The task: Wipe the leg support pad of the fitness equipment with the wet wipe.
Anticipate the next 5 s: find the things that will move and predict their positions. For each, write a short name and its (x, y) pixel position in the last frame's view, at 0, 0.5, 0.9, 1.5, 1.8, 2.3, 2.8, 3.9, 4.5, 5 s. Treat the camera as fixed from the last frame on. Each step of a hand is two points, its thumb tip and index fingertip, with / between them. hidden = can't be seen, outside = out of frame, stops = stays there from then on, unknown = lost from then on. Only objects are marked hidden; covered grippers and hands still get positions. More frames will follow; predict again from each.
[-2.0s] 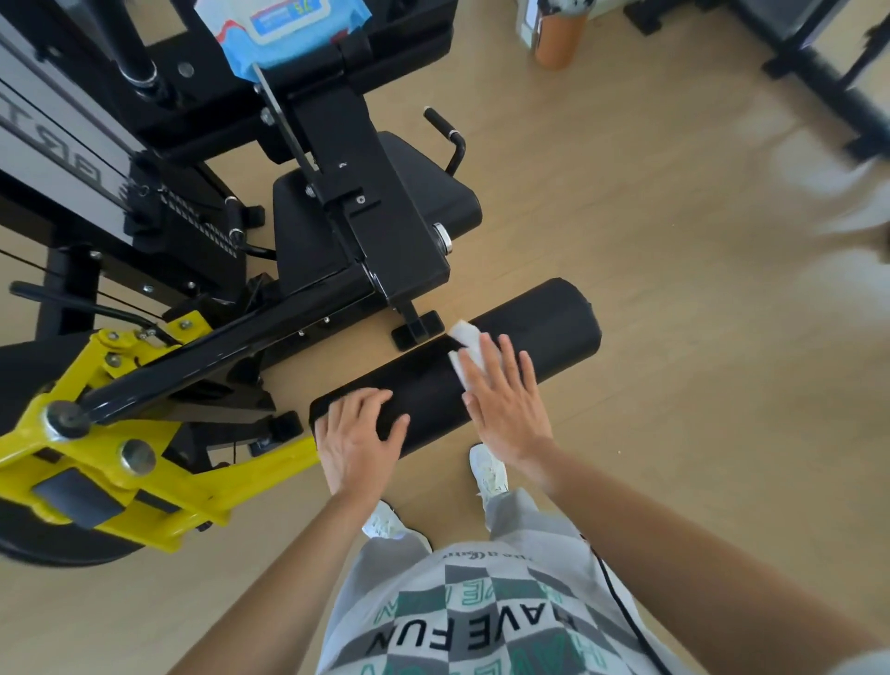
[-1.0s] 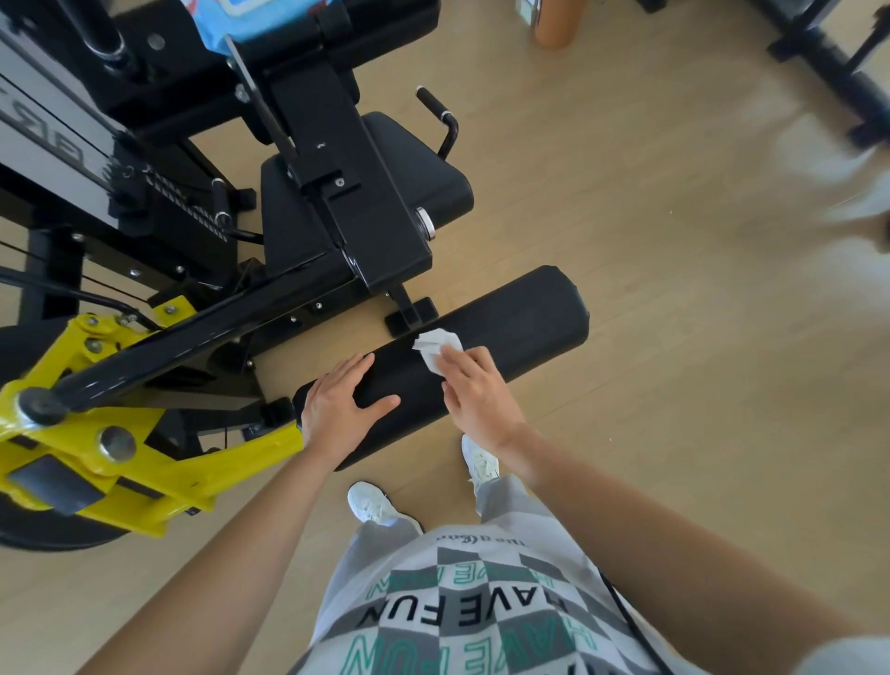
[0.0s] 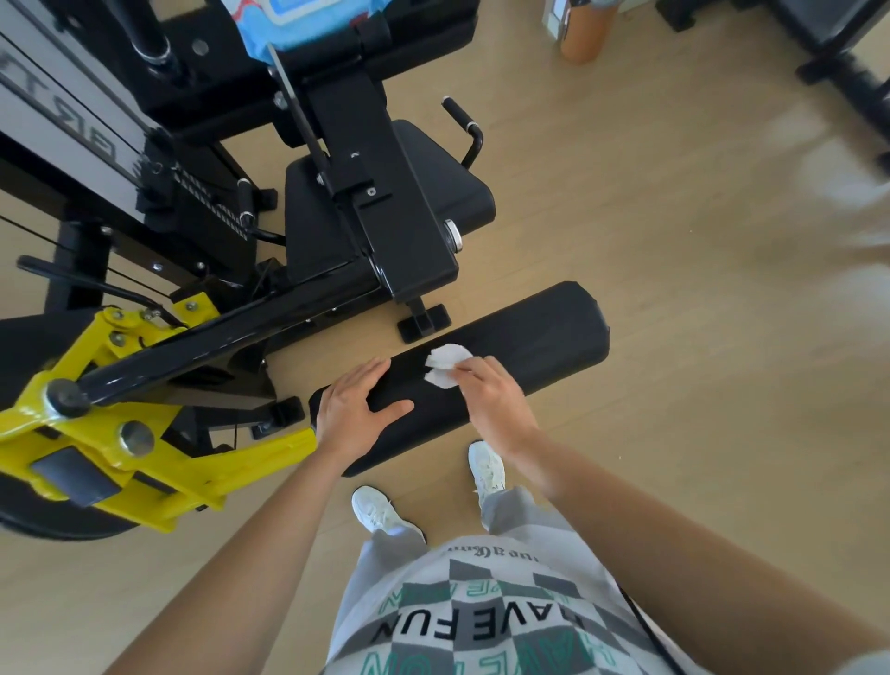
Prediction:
white wet wipe: (446, 363) (591, 307) (479, 356) (382, 384) (312, 412) (358, 402) (342, 423) (334, 395) (423, 351) (449, 341)
left hand: (407, 399)/(384, 358) (406, 399)/(384, 357) (398, 398)/(359, 364) (346, 450)/(308, 422) (335, 472)/(315, 440) (332, 469)/(321, 440) (335, 464)/(319, 439) (329, 466)/(314, 433) (333, 462)/(313, 429) (371, 434)/(306, 419)
right hand: (472, 397)/(451, 372) (589, 335)/(590, 301) (486, 376)/(480, 351) (404, 396)/(393, 392) (341, 427)/(303, 414) (380, 405)/(368, 397) (379, 433)/(344, 421) (343, 447)/(330, 404) (421, 400)/(425, 356) (445, 379)/(448, 341)

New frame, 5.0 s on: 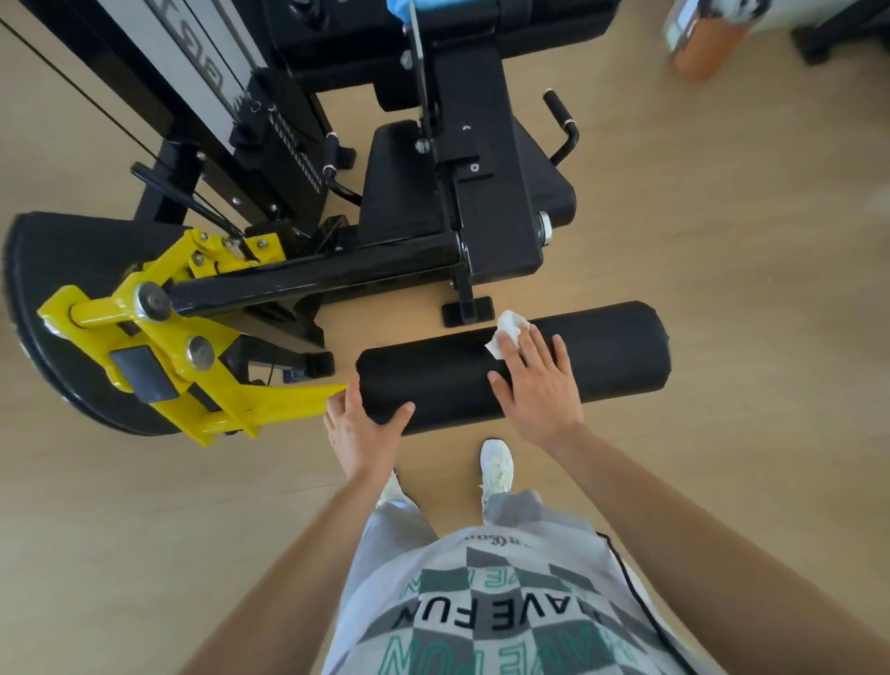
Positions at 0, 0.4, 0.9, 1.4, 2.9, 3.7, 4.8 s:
white wet wipe: (508, 333) (562, 324) (570, 324) (636, 323) (544, 346) (411, 364) (390, 365)
left hand: (410, 404)/(352, 374) (424, 399)/(398, 365) (435, 369)/(411, 343) (433, 379)/(413, 360) (423, 404)/(397, 368) (389, 425)/(359, 393) (374, 417)/(362, 398)
right hand: (495, 370)/(506, 333) (543, 363)/(557, 331) (552, 365)/(566, 334) (599, 360)/(626, 333) (519, 395)/(531, 352) (414, 424)/(410, 381) (388, 422)/(386, 380)

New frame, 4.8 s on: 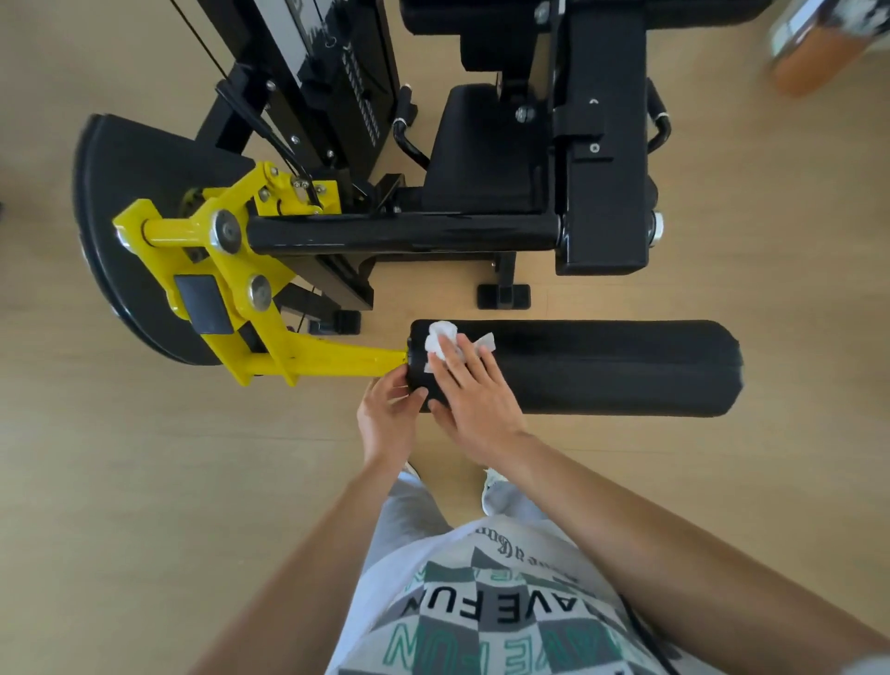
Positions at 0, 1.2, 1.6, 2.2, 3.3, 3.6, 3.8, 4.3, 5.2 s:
white wet wipe: (446, 341) (686, 323) (614, 326) (645, 343) (609, 333) (500, 324) (521, 339) (447, 325) (448, 338)
left hand: (419, 390)/(409, 369) (464, 392)/(435, 356) (465, 409)/(435, 376) (464, 386)/(436, 350) (461, 372)/(423, 330) (448, 390)/(412, 359) (446, 381)/(410, 351) (435, 393)/(408, 357) (424, 393)/(408, 358)
right hand: (436, 399)/(438, 356) (650, 347)/(667, 328) (589, 368)/(600, 333) (597, 382)/(626, 346) (569, 370)/(588, 341) (475, 374)/(487, 334) (503, 397)/(512, 353) (433, 380)/(437, 340) (438, 395)/(441, 355)

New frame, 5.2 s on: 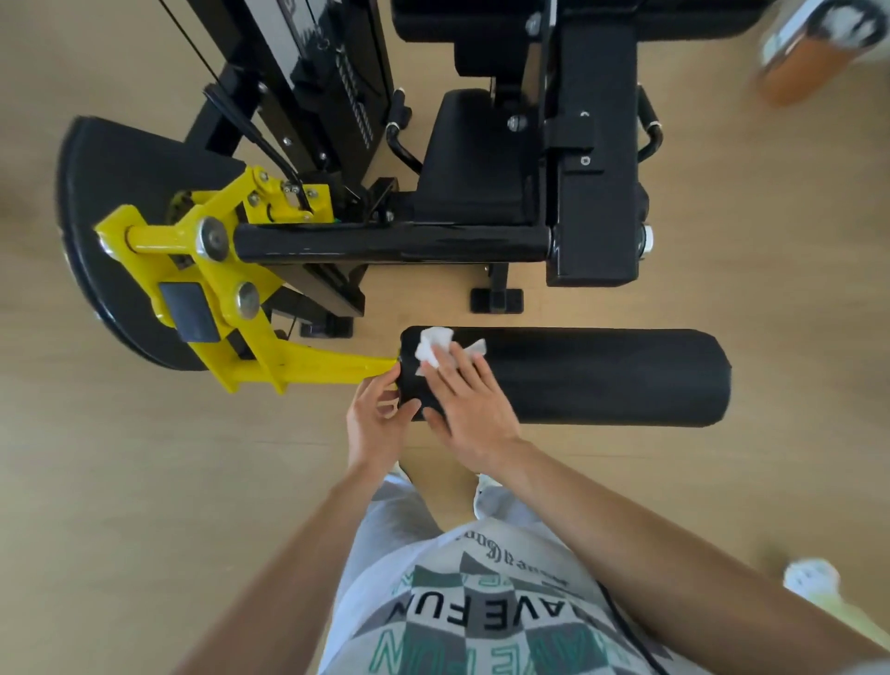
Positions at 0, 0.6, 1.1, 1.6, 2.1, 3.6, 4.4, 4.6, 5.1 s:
white wet wipe: (438, 347) (514, 340) (672, 349) (569, 352) (528, 383) (391, 408) (386, 388) (391, 389) (397, 395)
black cylindrical leg support pad: (565, 376) (564, 375) (563, 376) (558, 378) (569, 379) (543, 378) stops
left hand: (414, 402)/(398, 366) (411, 383)/(395, 346) (441, 366)/(433, 344) (456, 344)/(436, 326) (446, 415)/(447, 390) (391, 402)/(391, 397) (383, 386)/(383, 380) (387, 393)/(391, 382) (392, 396)/(391, 396)
right hand: (427, 405)/(431, 364) (496, 392)/(502, 355) (632, 388)/(654, 358) (552, 403)/(556, 365) (540, 414)/(525, 398) (425, 416)/(437, 334) (428, 417)/(447, 341) (438, 413)/(463, 350) (431, 385)/(463, 332)

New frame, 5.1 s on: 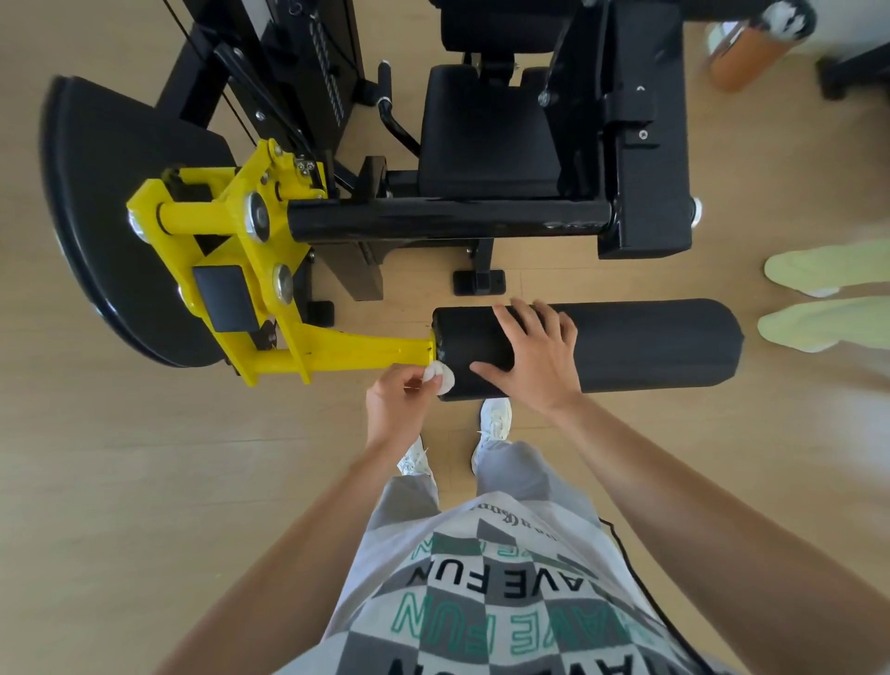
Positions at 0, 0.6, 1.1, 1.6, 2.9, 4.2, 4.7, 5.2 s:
white wet wipe: (439, 376) (441, 364) (439, 361) (437, 355) (719, 365) (744, 346) (741, 357) (731, 377)
black cylindrical leg support pad: (587, 348) (587, 348) (586, 349) (584, 349) (595, 351) (614, 343) stops
left hand: (435, 377)/(433, 377) (440, 374)/(437, 369) (439, 371)/(436, 371) (437, 370)/(436, 368) (607, 401)/(614, 368) (696, 349)/(660, 301) (693, 381)/(671, 331) (715, 372)/(672, 297)
right hand: (475, 363)/(501, 309) (476, 381)/(485, 318) (489, 410)/(500, 345) (502, 412)/(509, 353) (711, 372)/(721, 374) (744, 352)/(748, 374) (737, 367)/(762, 389) (733, 378)/(738, 394)

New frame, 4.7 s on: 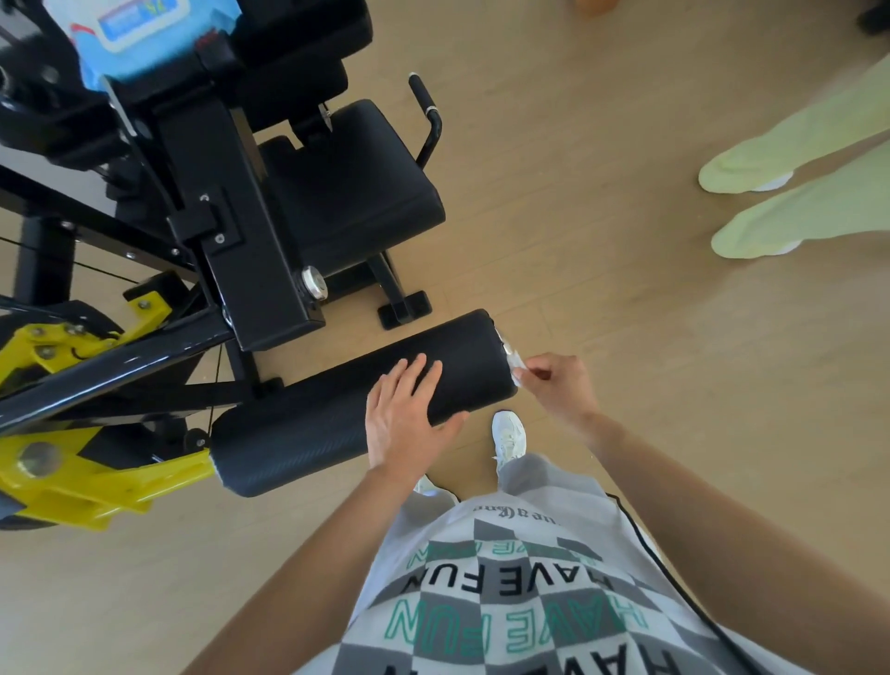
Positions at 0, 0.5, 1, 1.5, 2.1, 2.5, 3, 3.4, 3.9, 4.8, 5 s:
white wet wipe: (515, 365) (522, 385) (521, 375) (522, 363) (518, 368) (518, 364) (513, 353) (527, 363) (520, 377) (429, 371) (413, 375)
black cylindrical leg support pad: (364, 401) (364, 403) (363, 402) (362, 402) (364, 401) (363, 403) (367, 400) (367, 403) (360, 407) (350, 412) (351, 410)
left hand: (462, 410)/(433, 364) (477, 395)/(424, 328) (468, 415)/(437, 360) (484, 388)/(429, 318) (483, 406)/(435, 338) (490, 396)/(438, 321) (470, 405)/(438, 354) (474, 406)/(433, 339) (473, 422)/(430, 359) (398, 403)/(356, 375) (365, 413)/(329, 390)
right hand: (519, 374)/(539, 394) (525, 385)/(533, 400) (523, 383)/(544, 397) (528, 369)/(540, 386) (523, 376)/(542, 393) (518, 372)/(528, 390) (513, 360)/(515, 366) (529, 375)/(531, 380) (524, 388)/(551, 396) (455, 383)/(428, 380) (438, 387)/(412, 382)

